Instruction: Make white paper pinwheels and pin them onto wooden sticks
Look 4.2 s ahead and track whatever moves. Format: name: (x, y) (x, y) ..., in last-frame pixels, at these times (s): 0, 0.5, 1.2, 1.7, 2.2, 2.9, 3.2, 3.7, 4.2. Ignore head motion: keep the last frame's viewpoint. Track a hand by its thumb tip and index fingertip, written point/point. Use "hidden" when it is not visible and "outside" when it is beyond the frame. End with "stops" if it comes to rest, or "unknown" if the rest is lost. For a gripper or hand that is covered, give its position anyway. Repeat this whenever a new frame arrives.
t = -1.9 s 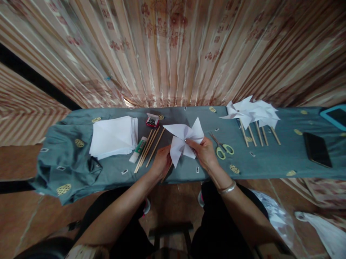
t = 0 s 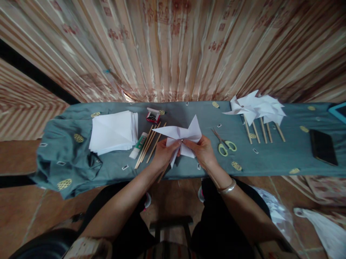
white paper pinwheel: (181, 140) (181, 140) (186, 135) (183, 139) (180, 143) (178, 152) (183, 154) (181, 153) (176, 165)
wooden stick: (165, 170) (164, 172) (172, 166) (170, 169) (163, 177) hidden hidden hidden (163, 207)
left hand: (184, 140)/(179, 147) (184, 141)/(179, 147) (173, 134)/(182, 143) (187, 149)/(184, 145) (184, 153)/(182, 150) (180, 159)/(180, 159) (183, 161)/(182, 167) (182, 161)/(182, 165) (180, 174)/(180, 174)
right hand: (183, 141)/(186, 138) (181, 142)/(184, 138) (188, 135)/(189, 135) (185, 139)/(187, 137) (182, 144)/(184, 140) (179, 153)/(181, 153) (183, 156)/(184, 157) (181, 154)/(182, 155) (178, 165)/(187, 140)

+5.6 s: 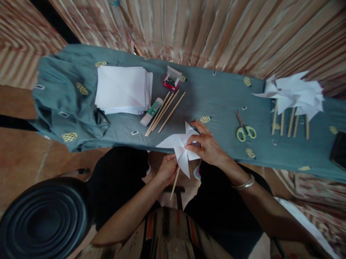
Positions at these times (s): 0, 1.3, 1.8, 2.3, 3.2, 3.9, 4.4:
left hand: (192, 155)/(188, 157) (189, 156)/(189, 160) (189, 154)/(189, 159) (189, 155)/(188, 159) (190, 155)/(187, 161) (191, 158)/(183, 163) (190, 155)/(183, 161)
right hand: (186, 146)/(187, 147) (184, 148)/(177, 130) (184, 148)/(176, 130) (187, 150)/(179, 125) (184, 148)/(178, 125) stops

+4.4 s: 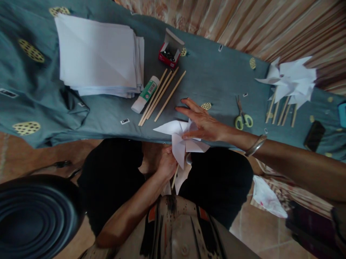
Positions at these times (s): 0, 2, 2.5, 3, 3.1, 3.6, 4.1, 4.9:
left hand: (190, 147)/(183, 153) (190, 145)/(182, 146) (187, 145)/(180, 142) (190, 146)/(183, 146) (190, 146)/(183, 148) (188, 147)/(184, 151) (186, 144)/(183, 150) (188, 145)/(183, 148)
right hand: (183, 138)/(173, 110) (192, 149)/(190, 148) unknown

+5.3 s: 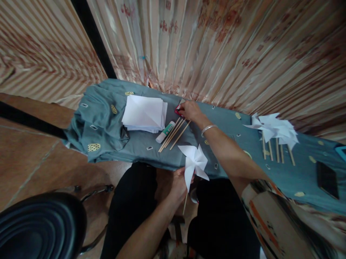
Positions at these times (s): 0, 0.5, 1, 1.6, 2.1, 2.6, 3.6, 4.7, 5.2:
white paper pinwheel: (195, 163) (194, 164) (194, 163) (195, 164) (195, 164) (195, 162) (191, 158) (198, 158) (209, 141)
wooden stick: (188, 191) (187, 191) (187, 191) (187, 191) (186, 191) (184, 191) hidden (189, 134) (189, 134)
metal thumbtack: hidden hidden hidden hidden hidden (186, 110) (213, 136) (215, 148) (225, 140)
left hand: (199, 170)/(194, 174) (197, 170)/(194, 174) (198, 169)/(193, 175) (198, 170)/(194, 174) (198, 168)/(195, 174) (196, 166)/(195, 173) (184, 138)/(182, 130) (193, 154)/(194, 137) (205, 138)/(198, 128)
right hand: (179, 111)/(180, 112) (181, 110)/(181, 111) (182, 111)/(179, 111) (184, 109)/(180, 109) (183, 110)/(179, 111) (188, 106)/(187, 107) (215, 134)/(217, 133) (217, 147)/(217, 146) (226, 139)/(228, 139)

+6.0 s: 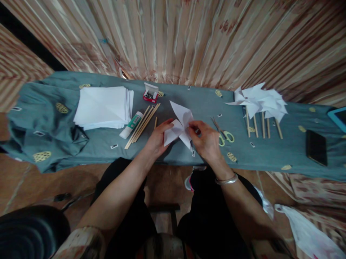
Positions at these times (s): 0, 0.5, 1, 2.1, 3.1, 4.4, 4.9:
left hand: (174, 126)/(174, 120) (179, 128)/(181, 124) (177, 127)/(179, 123) (176, 127)/(179, 123) (175, 127)/(178, 123) (178, 128)/(180, 125) (177, 129)/(176, 126)
right hand: (190, 129)/(187, 126) (188, 129)/(184, 127) (187, 130)/(184, 127) (187, 130)/(183, 129) (187, 129)/(182, 128) (186, 129)/(182, 129) (202, 125)/(199, 122)

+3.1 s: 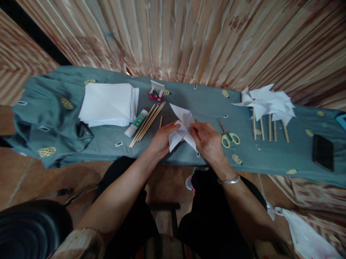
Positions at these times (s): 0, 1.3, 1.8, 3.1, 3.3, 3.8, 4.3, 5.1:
metal thumbtack: hidden hidden hidden (209, 128) (201, 130) (189, 133) stops
left hand: (181, 126)/(184, 122) (184, 128)/(186, 125) (183, 129)/(181, 126) (181, 130)/(179, 125) (182, 132)/(180, 125) (186, 135)/(185, 127) (187, 136)/(186, 128) (187, 138)/(185, 132)
right hand: (193, 129)/(188, 128) (192, 129)/(187, 129) (208, 125)/(205, 122) (208, 130)/(208, 131) (201, 132)/(202, 131) (190, 134)/(190, 134) stops

